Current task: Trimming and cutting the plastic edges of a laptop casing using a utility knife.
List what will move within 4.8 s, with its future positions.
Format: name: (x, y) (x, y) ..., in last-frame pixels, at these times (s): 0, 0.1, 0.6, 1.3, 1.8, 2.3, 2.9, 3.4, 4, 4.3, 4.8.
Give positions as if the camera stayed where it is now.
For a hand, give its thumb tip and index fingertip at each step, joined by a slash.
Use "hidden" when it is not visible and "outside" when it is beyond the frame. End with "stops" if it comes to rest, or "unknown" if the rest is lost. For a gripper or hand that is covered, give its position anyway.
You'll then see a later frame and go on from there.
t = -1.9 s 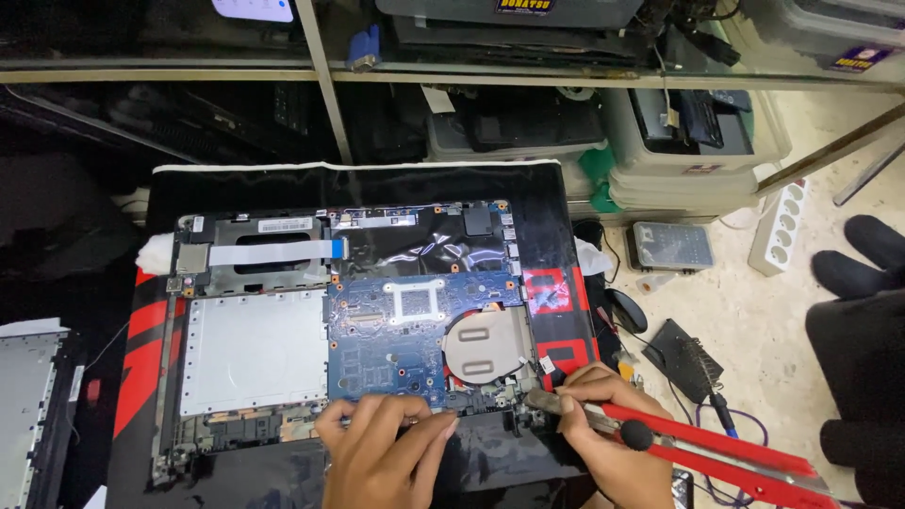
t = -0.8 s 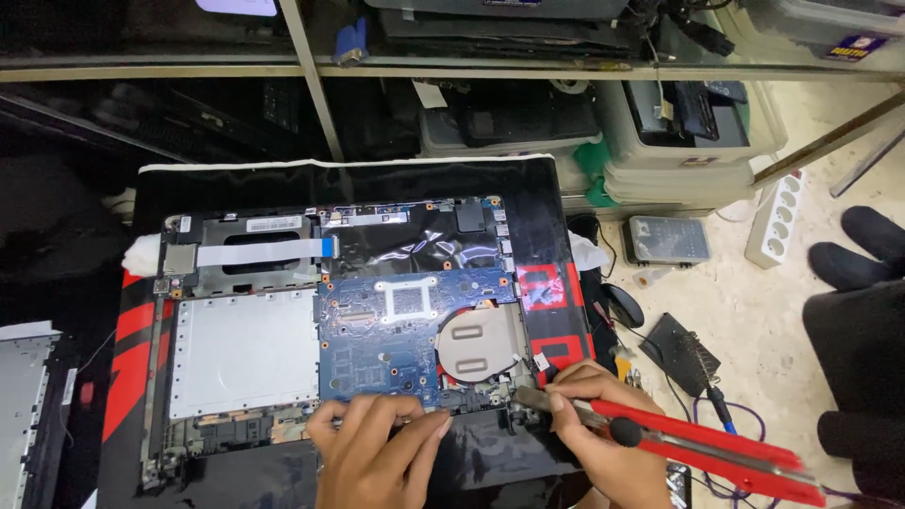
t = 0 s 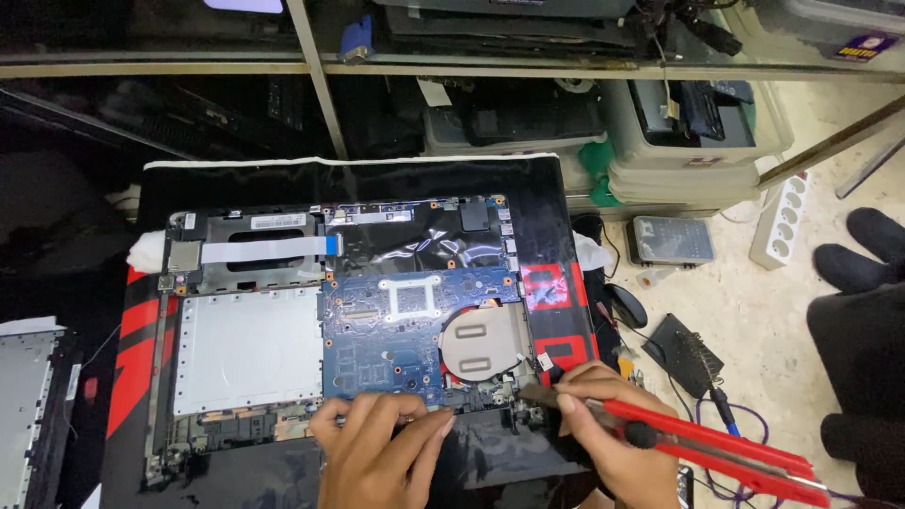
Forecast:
right hand: (561, 407)/(559, 398) (565, 416)/(567, 394) (561, 418)/(574, 392) (546, 418)/(548, 409) stops

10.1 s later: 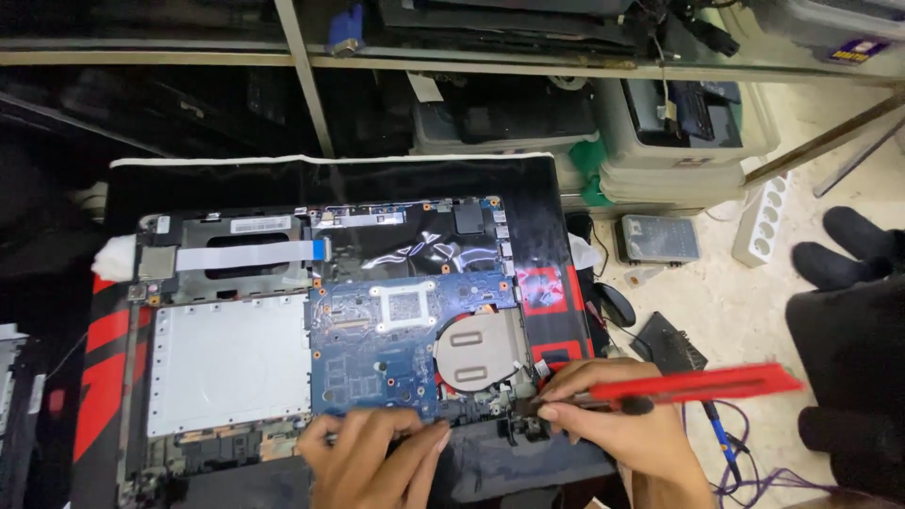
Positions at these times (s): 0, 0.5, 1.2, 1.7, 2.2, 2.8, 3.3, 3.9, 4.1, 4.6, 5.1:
red utility knife: (665, 390) (661, 371) (653, 370) (653, 367) (654, 365) (652, 366) (662, 366) (672, 351) (657, 346) (643, 335) (329, 368)
left hand: (442, 440)/(447, 436) (445, 432)/(448, 431) (444, 432)/(446, 433) (446, 432)/(448, 432) (446, 432)/(449, 435) (445, 428)/(448, 433) (448, 433)/(450, 437) (438, 443)/(443, 441) outside/(421, 502) (9, 507)/(16, 487) (79, 465)/(93, 444)
right hand: (550, 414)/(553, 404) (546, 406)/(550, 400) (543, 406)/(546, 399) (545, 402)/(547, 400) (546, 403)/(549, 399) (545, 406)/(546, 401) (551, 403)/(552, 400) (595, 379)/(593, 379) (611, 360)/(607, 349) (632, 331)/(620, 320) (221, 455)/(233, 432)

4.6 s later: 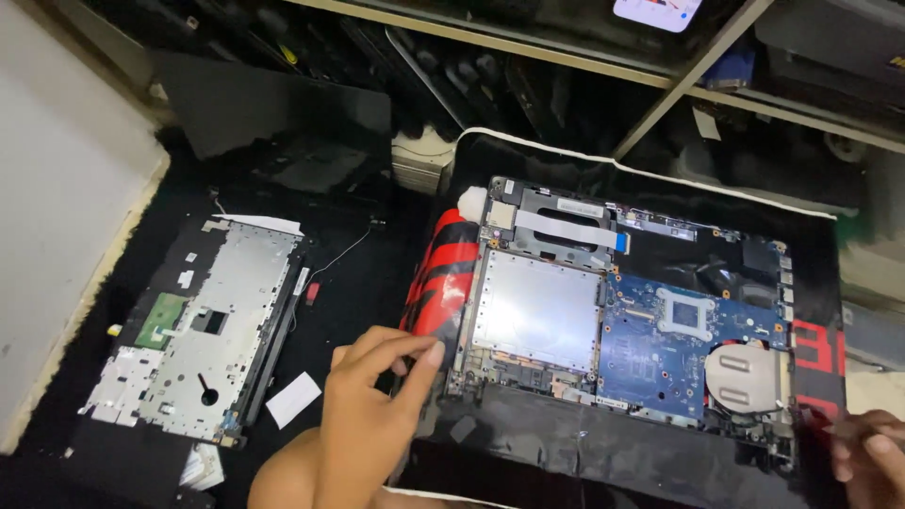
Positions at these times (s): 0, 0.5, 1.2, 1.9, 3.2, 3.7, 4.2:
red utility knife: (891, 450) (685, 355) (604, 326) (603, 319) stops
left hand: (438, 363)/(438, 350) (463, 353)/(464, 341) (462, 351)/(461, 356) stops
right hand: (876, 440)/(858, 423) (553, 389)/(555, 375) (495, 375)/(497, 365) (500, 371)/(501, 370) stops

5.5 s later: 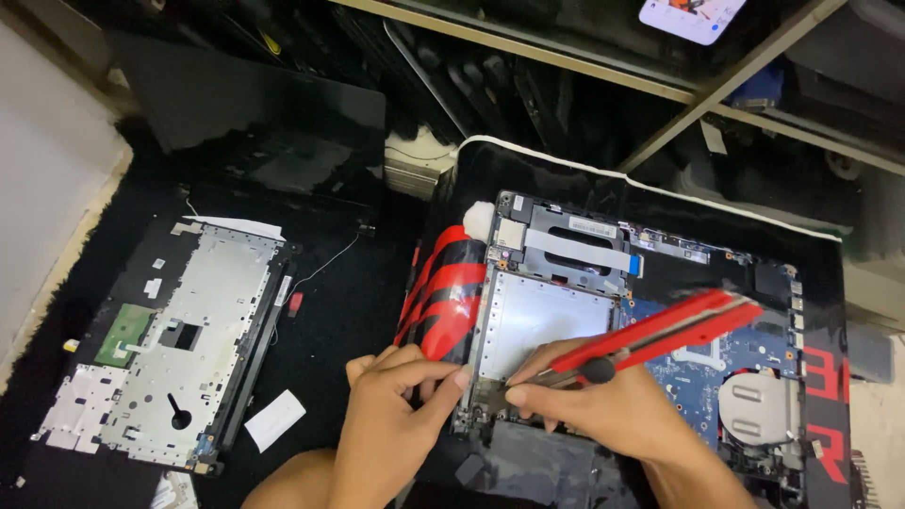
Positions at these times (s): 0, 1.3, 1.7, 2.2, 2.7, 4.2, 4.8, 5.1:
red utility knife: (633, 344) (551, 292) (542, 287) (536, 283) (537, 283) stops
right hand: (515, 394)/(518, 391) (497, 403)/(493, 388) (489, 401)/(493, 388) (490, 400)/(492, 384) (486, 400)/(489, 384) (488, 399)/(492, 379) (489, 396)/(498, 381) (492, 403)/(496, 386)

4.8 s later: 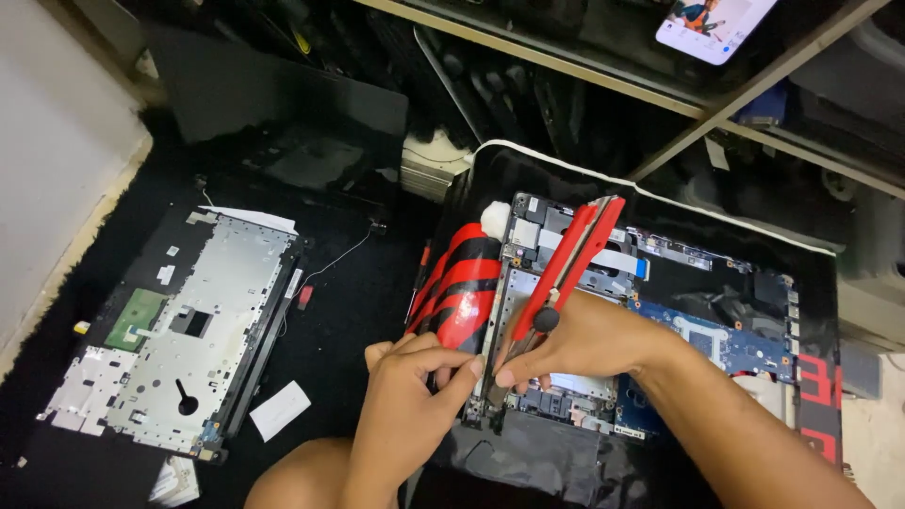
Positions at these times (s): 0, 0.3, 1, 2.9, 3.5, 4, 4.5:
red utility knife: (560, 281) (558, 280) (746, 504) hidden (658, 362) (648, 360) (648, 356)
right hand: (504, 383)/(511, 370) (507, 389)/(510, 375) (613, 444)/(615, 435) (640, 497)/(648, 474) (534, 384)/(534, 382) (530, 395)/(530, 394) (531, 392)/(531, 393)

